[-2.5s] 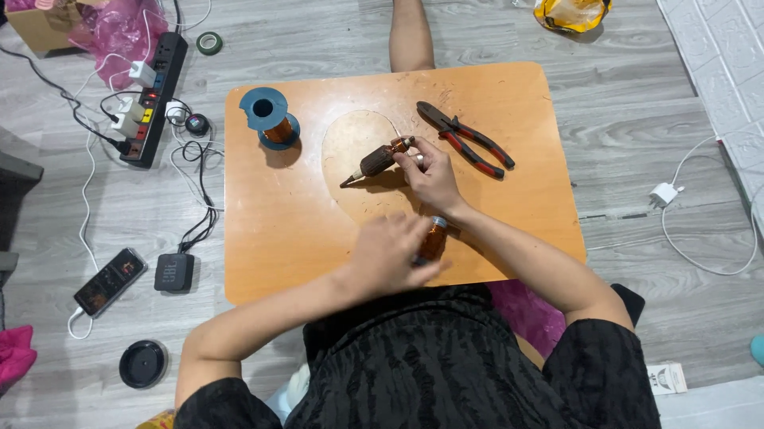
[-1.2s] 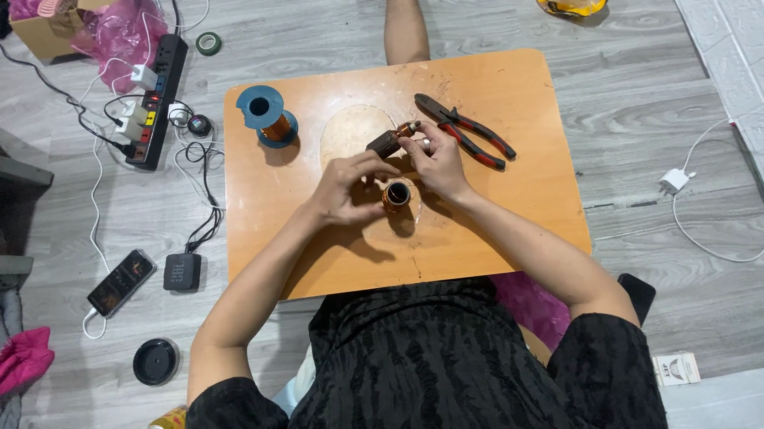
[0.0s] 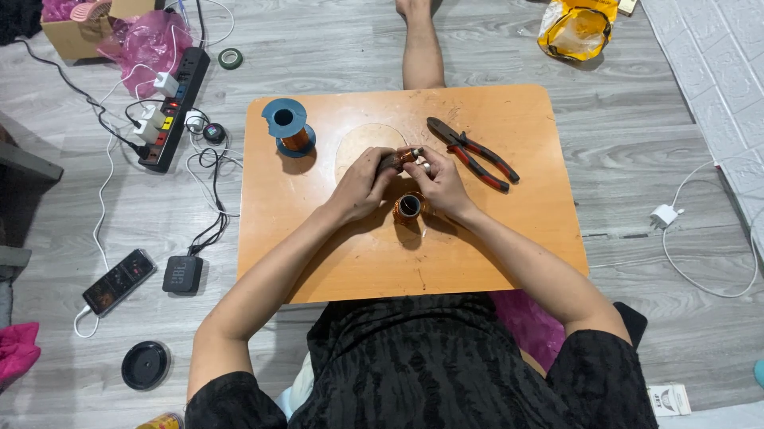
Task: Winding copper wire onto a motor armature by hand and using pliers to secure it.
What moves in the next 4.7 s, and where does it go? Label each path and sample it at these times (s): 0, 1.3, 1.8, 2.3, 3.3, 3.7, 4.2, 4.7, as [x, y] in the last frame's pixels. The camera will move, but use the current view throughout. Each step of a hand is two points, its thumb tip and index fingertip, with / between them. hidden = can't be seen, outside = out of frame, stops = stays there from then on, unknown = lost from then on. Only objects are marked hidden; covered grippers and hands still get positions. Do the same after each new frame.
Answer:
left hand: [395, 169]/[397, 154] [393, 172]/[395, 155] [397, 181]/[394, 155] [385, 168]/[395, 157] [381, 163]/[392, 155] [378, 160]/[390, 154] [398, 174]/[384, 151] [382, 157]/[391, 150]

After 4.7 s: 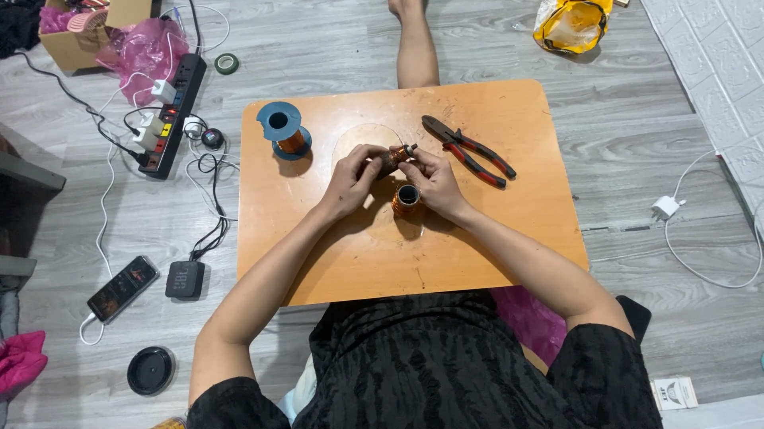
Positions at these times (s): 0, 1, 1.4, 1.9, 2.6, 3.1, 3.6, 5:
left hand: [378, 157]/[387, 149] [387, 172]/[387, 151] [394, 177]/[386, 151] [397, 179]/[389, 151] [391, 174]/[387, 153] [394, 178]/[385, 153] [397, 183]/[388, 154] [383, 166]/[390, 152]

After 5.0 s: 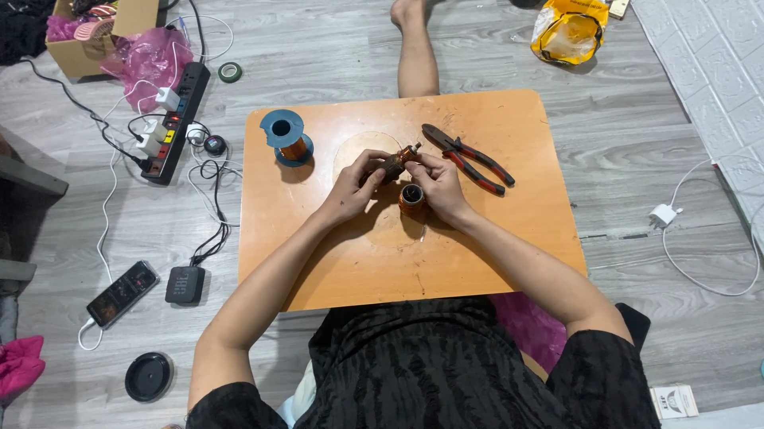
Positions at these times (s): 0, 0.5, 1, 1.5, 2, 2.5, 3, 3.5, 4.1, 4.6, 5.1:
left hand: [384, 170]/[391, 156] [382, 169]/[390, 149] [377, 164]/[392, 155] [389, 176]/[392, 159] [392, 182]/[387, 156] [394, 180]/[388, 154] [396, 184]/[390, 156] [384, 170]/[389, 156] [385, 174]/[391, 159] [391, 174]/[394, 148] [394, 179]/[384, 154]

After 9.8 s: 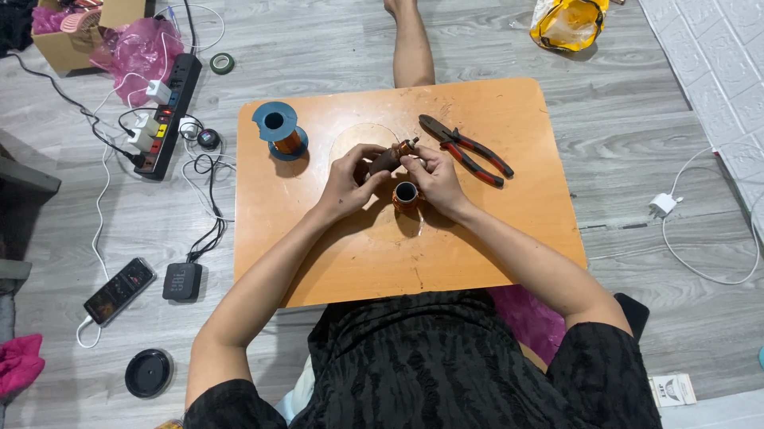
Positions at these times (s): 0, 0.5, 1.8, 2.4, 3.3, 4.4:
motor armature with copper windings: [386, 161] [386, 165] [379, 164] [375, 163] [343, 153] [236, 137]
small copper wire spool: [406, 197] [406, 197] [406, 197] [406, 197] [406, 197] [459, 204]
left hand: [389, 172]/[385, 150] [390, 179]/[381, 150] [389, 176]/[381, 151] [380, 162]/[385, 165] [354, 145]/[358, 153] [246, 127]/[257, 138]
right hand: [403, 155]/[395, 149] [404, 155]/[397, 146] [403, 162]/[393, 154] [393, 170]/[395, 172] [379, 226]/[401, 133] [457, 223]/[444, 178]

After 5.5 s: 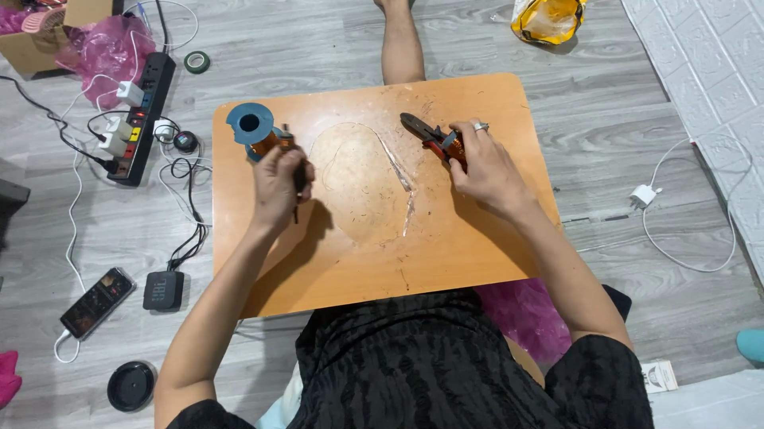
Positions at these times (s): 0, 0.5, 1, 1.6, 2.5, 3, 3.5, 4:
motor armature with copper windings: [294, 169] [332, 166] [335, 171] [339, 174] [355, 188] [366, 211] [365, 201] [350, 181]
small copper wire spool: [455, 144] [454, 140] [457, 132] [451, 129] [458, 129] stops
left hand: [295, 149]/[300, 159] [337, 156]/[341, 165] [339, 162]/[344, 170] [345, 166]/[350, 174] [369, 194]/[363, 175] [381, 226]/[374, 200] [381, 210]/[373, 188] [367, 188]/[359, 167]
right hand: [458, 163]/[453, 129] [442, 156]/[447, 124] [442, 156]/[444, 113] [439, 156]/[437, 96] [383, 189]/[376, 191] [384, 179]/[384, 180] [383, 186]/[387, 186] [386, 190]/[374, 188]

